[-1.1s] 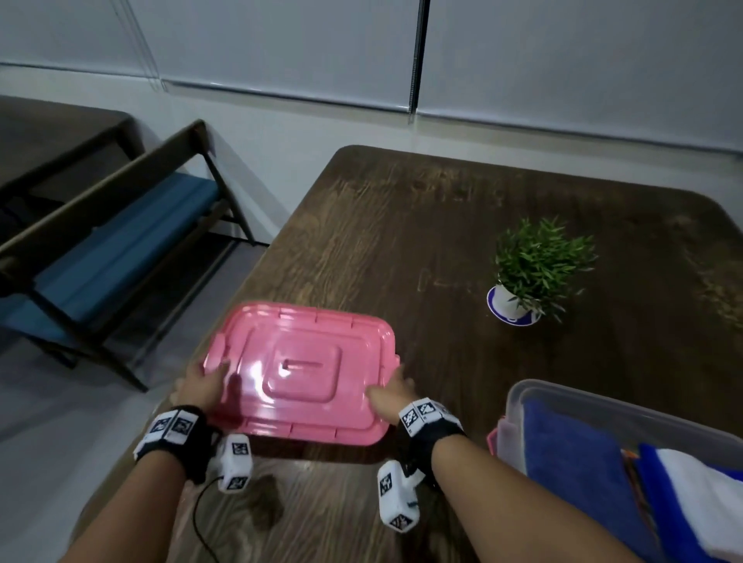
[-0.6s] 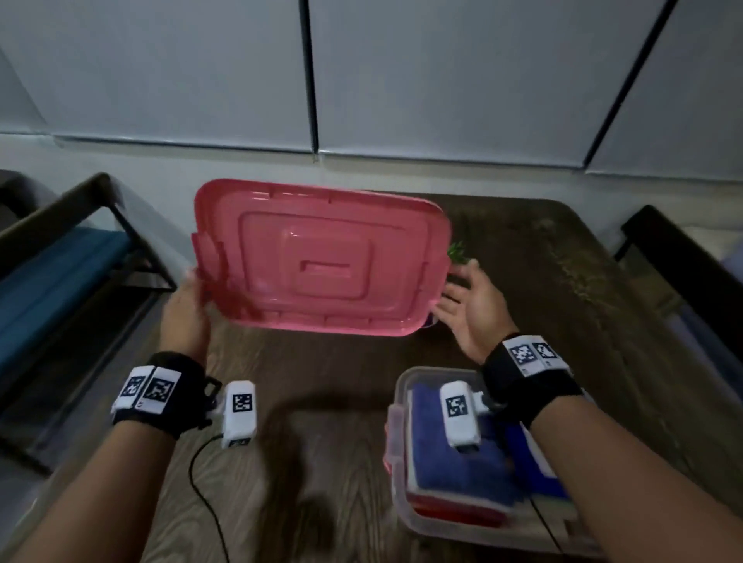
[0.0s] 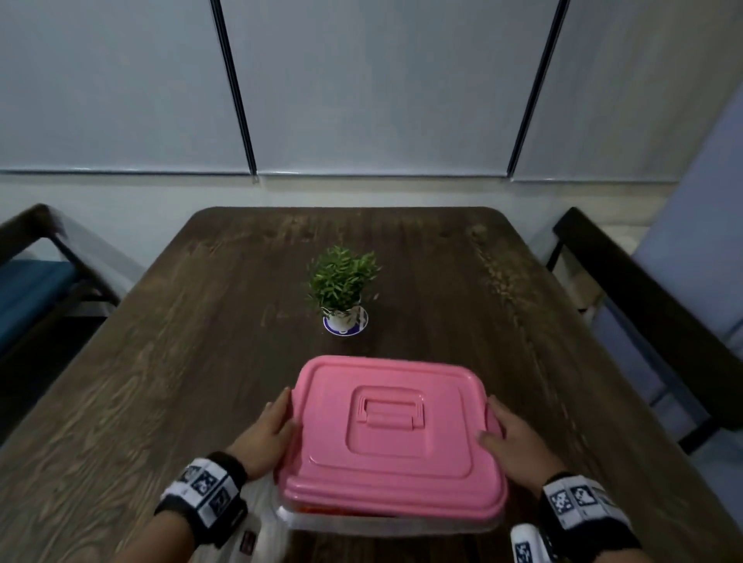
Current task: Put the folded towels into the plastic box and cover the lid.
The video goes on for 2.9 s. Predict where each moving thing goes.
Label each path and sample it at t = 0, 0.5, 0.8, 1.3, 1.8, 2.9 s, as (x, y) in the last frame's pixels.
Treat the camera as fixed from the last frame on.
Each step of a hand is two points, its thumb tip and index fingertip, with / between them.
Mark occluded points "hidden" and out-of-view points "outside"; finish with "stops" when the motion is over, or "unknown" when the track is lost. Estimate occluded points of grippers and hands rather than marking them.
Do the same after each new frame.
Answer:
pink plastic lid: (391, 432) (394, 445) (383, 440) (383, 440) (378, 431) (206, 375)
clear plastic box with towels: (389, 482) (389, 482) (389, 482) (386, 487) (382, 482) (218, 419)
left hand: (298, 418)/(291, 386) (303, 440)/(293, 410) (293, 436)/(285, 407) (296, 437)/(284, 439) (284, 423)/(271, 425) (165, 418)/(156, 401)
right hand: (469, 431)/(471, 398) (470, 441)/(480, 400) (458, 437)/(471, 394) (461, 435)/(458, 430) (457, 422)/(459, 407) (300, 408)/(297, 362)

